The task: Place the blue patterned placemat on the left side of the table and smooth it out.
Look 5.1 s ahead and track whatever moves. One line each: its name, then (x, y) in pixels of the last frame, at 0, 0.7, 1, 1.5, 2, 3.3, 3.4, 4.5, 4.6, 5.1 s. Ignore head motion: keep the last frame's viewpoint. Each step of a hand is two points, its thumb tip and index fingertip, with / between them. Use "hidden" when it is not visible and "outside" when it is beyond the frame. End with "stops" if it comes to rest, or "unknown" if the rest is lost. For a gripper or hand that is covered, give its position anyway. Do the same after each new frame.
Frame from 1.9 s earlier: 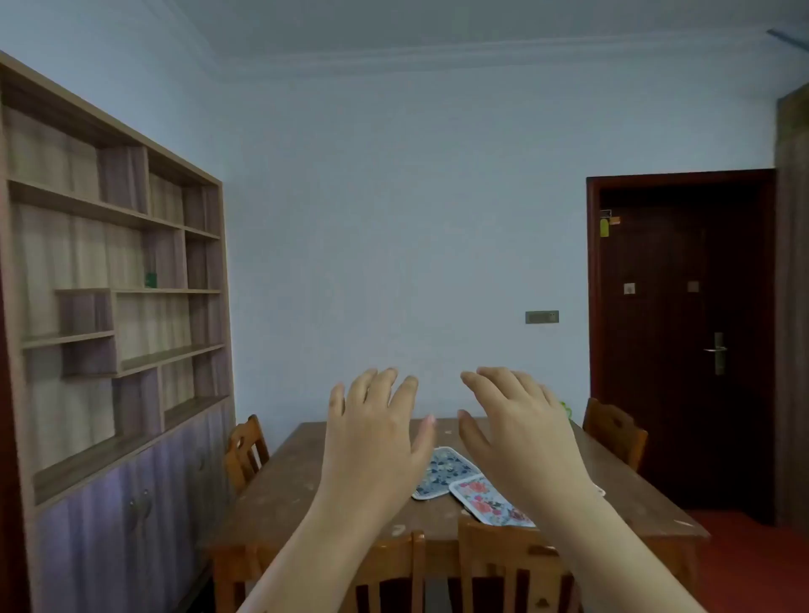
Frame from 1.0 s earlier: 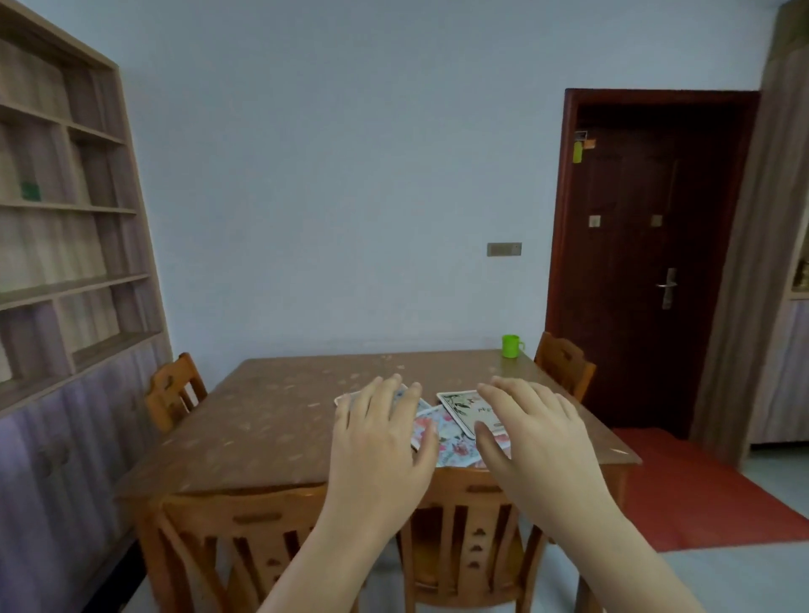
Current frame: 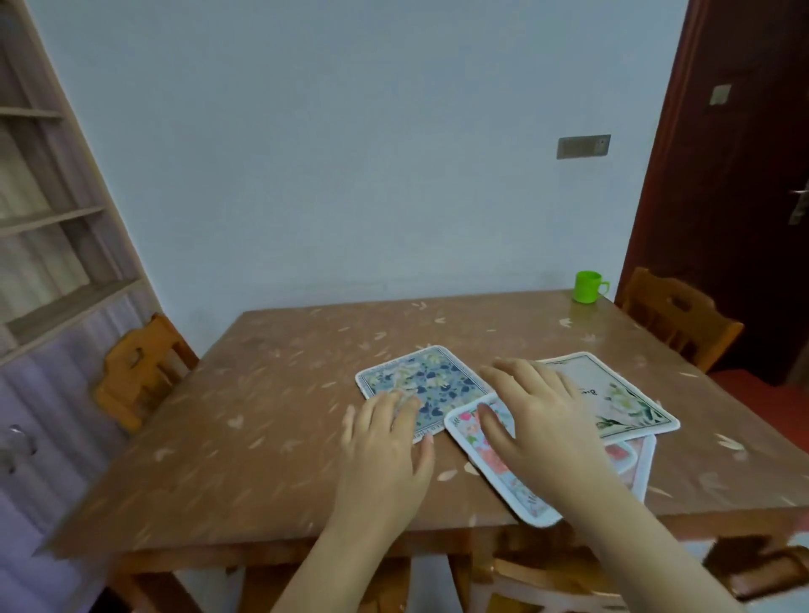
blue floral placemat: (423, 386) (423, 386) (423, 386) (423, 386) (422, 388) (343, 423) (334, 426) (297, 439) (298, 438) (312, 433)
left hand: (426, 443)/(417, 405) (397, 412)/(393, 391) (394, 421)/(393, 402) (399, 449)/(398, 432) (407, 445)/(407, 433) (275, 471)/(276, 465) (262, 478)/(264, 472) (240, 500)/(238, 496) (245, 498)/(242, 494) (267, 481)/(266, 475)
right hand: (484, 410)/(486, 377) (429, 390)/(432, 376) (420, 417)/(423, 402) (417, 449)/(420, 432) (416, 440)/(422, 432) (357, 476)/(353, 467) (352, 481)/(346, 473) (255, 501)/(255, 495) (258, 500)/(257, 495) (311, 485)/(305, 481)

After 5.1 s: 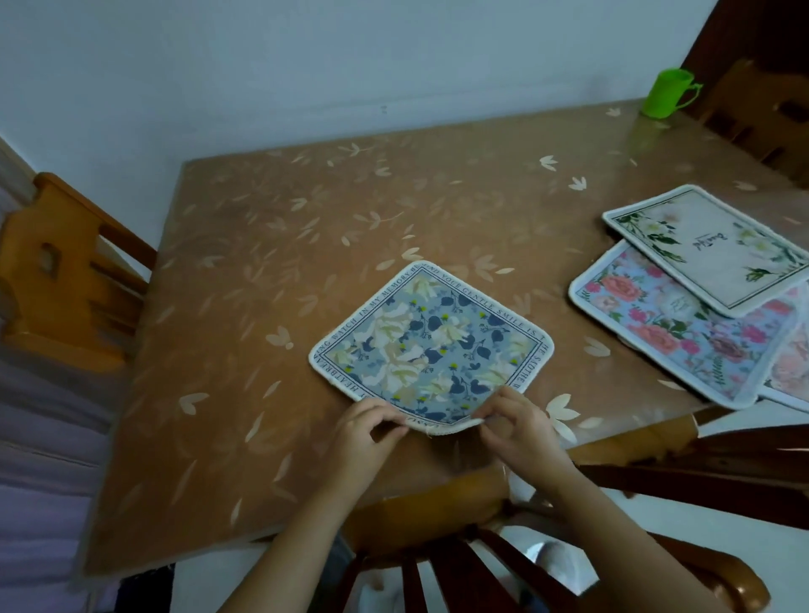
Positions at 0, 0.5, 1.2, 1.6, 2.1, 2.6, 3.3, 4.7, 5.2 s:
blue floral placemat: (430, 346) (458, 347) (445, 347) (357, 352) (338, 361) (357, 353) (381, 349) (424, 357) (406, 349)
left hand: (406, 428)/(405, 421) (480, 427)/(477, 426) (410, 425)/(413, 419) (358, 438)/(357, 433) (363, 429)/(360, 426) (339, 444)/(336, 441) (381, 443)/(378, 432) (454, 429)/(452, 426) (415, 429)/(415, 426)
right hand: (480, 424)/(474, 423) (501, 432)/(499, 424) (484, 444)/(484, 438) (432, 423)/(431, 419) (389, 421)/(387, 417) (442, 389)/(438, 388) (428, 422)/(426, 420) (479, 419)/(477, 415) (463, 420)/(464, 417)

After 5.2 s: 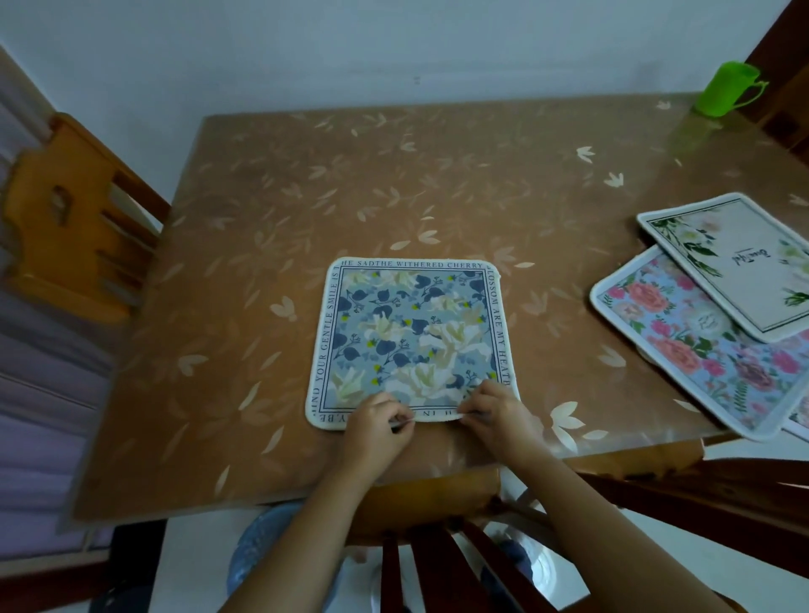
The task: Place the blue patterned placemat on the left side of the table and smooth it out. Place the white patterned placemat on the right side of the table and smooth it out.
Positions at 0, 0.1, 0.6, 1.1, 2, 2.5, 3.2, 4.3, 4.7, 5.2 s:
blue floral placemat: (412, 335) (405, 337) (405, 338) (405, 350) stops
left hand: (411, 419)/(412, 416) (411, 419)/(411, 417) (372, 437)/(365, 432) (383, 453)/(374, 453) (381, 456)/(371, 443) (409, 410)/(395, 373) (385, 296)/(368, 272) (412, 424)/(391, 391) (489, 400)/(478, 369) (714, 390)/(687, 360)
right hand: (463, 416)/(463, 412) (462, 414)/(461, 410) (470, 423)/(480, 419) (479, 434)/(485, 432) (480, 439)/(485, 433) (414, 406)/(414, 359) (416, 301)/(424, 270) (432, 417)/(444, 373) (520, 408)/(520, 365) (723, 387)/(717, 342)

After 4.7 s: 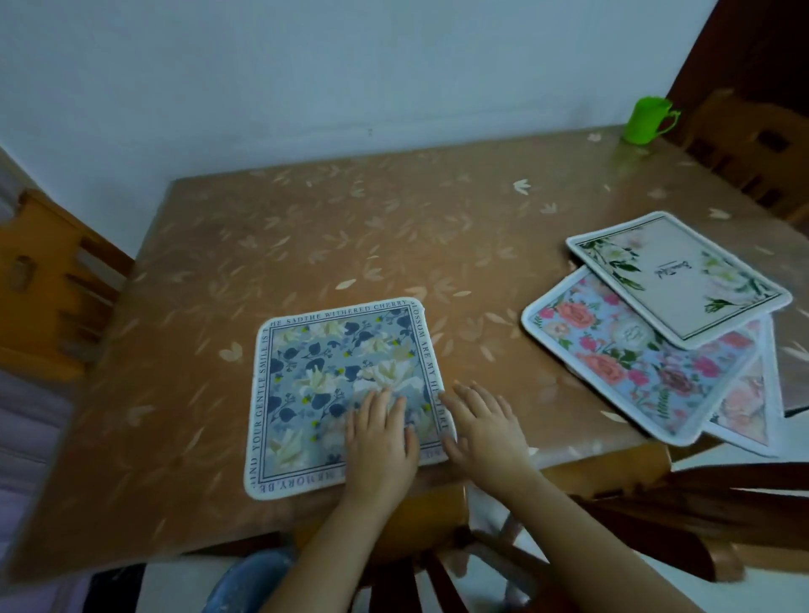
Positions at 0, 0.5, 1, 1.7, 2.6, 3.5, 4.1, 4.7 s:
white floral placemat with 'Beautiful' lettering: (674, 270) (674, 270) (674, 270) (674, 270) (675, 270) (729, 305) outside outside
left hand: (411, 426)/(402, 397) (594, 399)/(577, 373) (676, 419)/(653, 388) (745, 351)/(723, 323) (710, 345)/(701, 329) (755, 355)/(759, 347) outside outside
right hand: (440, 431)/(440, 390) (613, 396)/(606, 354) (715, 411)/(717, 364) (781, 361)/(773, 327) (728, 337)/(722, 321) outside outside outside

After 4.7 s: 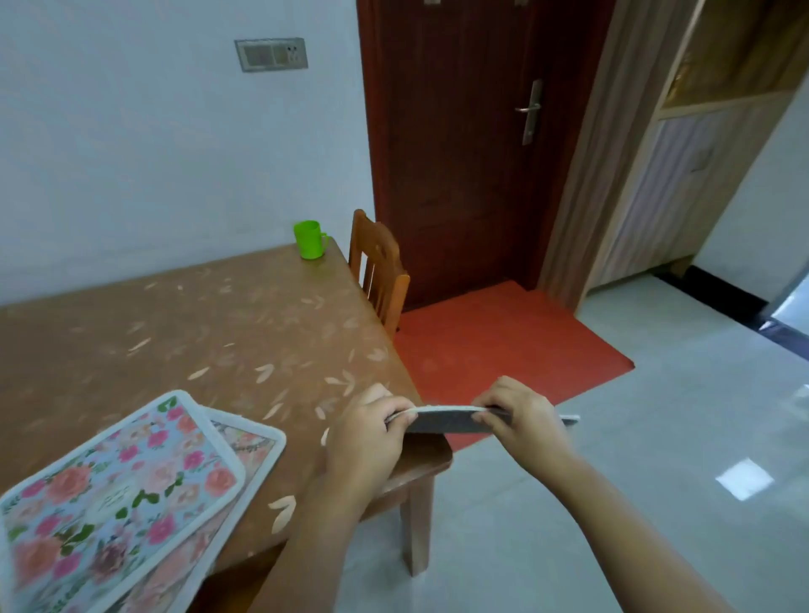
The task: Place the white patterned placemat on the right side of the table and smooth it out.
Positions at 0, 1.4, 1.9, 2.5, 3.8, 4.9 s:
white floral placemat with 'Beautiful' lettering: (445, 418) (466, 258) (419, 246) (362, 255) (257, 306) (261, 298)
left hand: (411, 408)/(417, 412) (446, 219)/(450, 220) (405, 214)/(409, 212) (315, 226)/(319, 220) (300, 311)/(300, 311) (323, 305)/(318, 306)
right hand: (477, 413)/(473, 413) (483, 216)/(480, 215) (427, 202)/(427, 201) (330, 204)/(327, 203) (298, 291)/(296, 292) (303, 288)/(301, 289)

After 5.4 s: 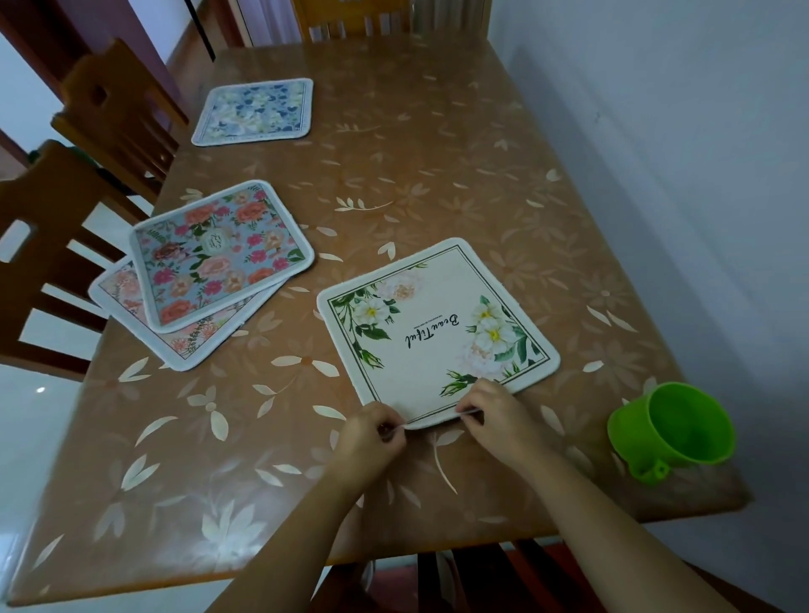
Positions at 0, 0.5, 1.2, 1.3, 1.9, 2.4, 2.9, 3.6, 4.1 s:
white floral placemat with 'Beautiful' lettering: (434, 331) (453, 332) (467, 340) (465, 341) (369, 360) (386, 355) (407, 354) (432, 346) (450, 343)
left hand: (397, 428)/(402, 428) (445, 423)/(448, 418) (465, 424)/(469, 419) (460, 425)/(466, 421) (397, 432)/(396, 430) (363, 442)/(365, 429) (400, 429)/(401, 427) (425, 431)/(423, 434) (450, 437)/(449, 431)
right hand: (462, 410)/(458, 407) (481, 416)/(480, 412) (501, 429)/(502, 428) (496, 439)/(498, 434) (421, 430)/(423, 427) (459, 404)/(459, 401) (435, 420)/(434, 415) (479, 409)/(475, 402) (505, 434)/(502, 430)

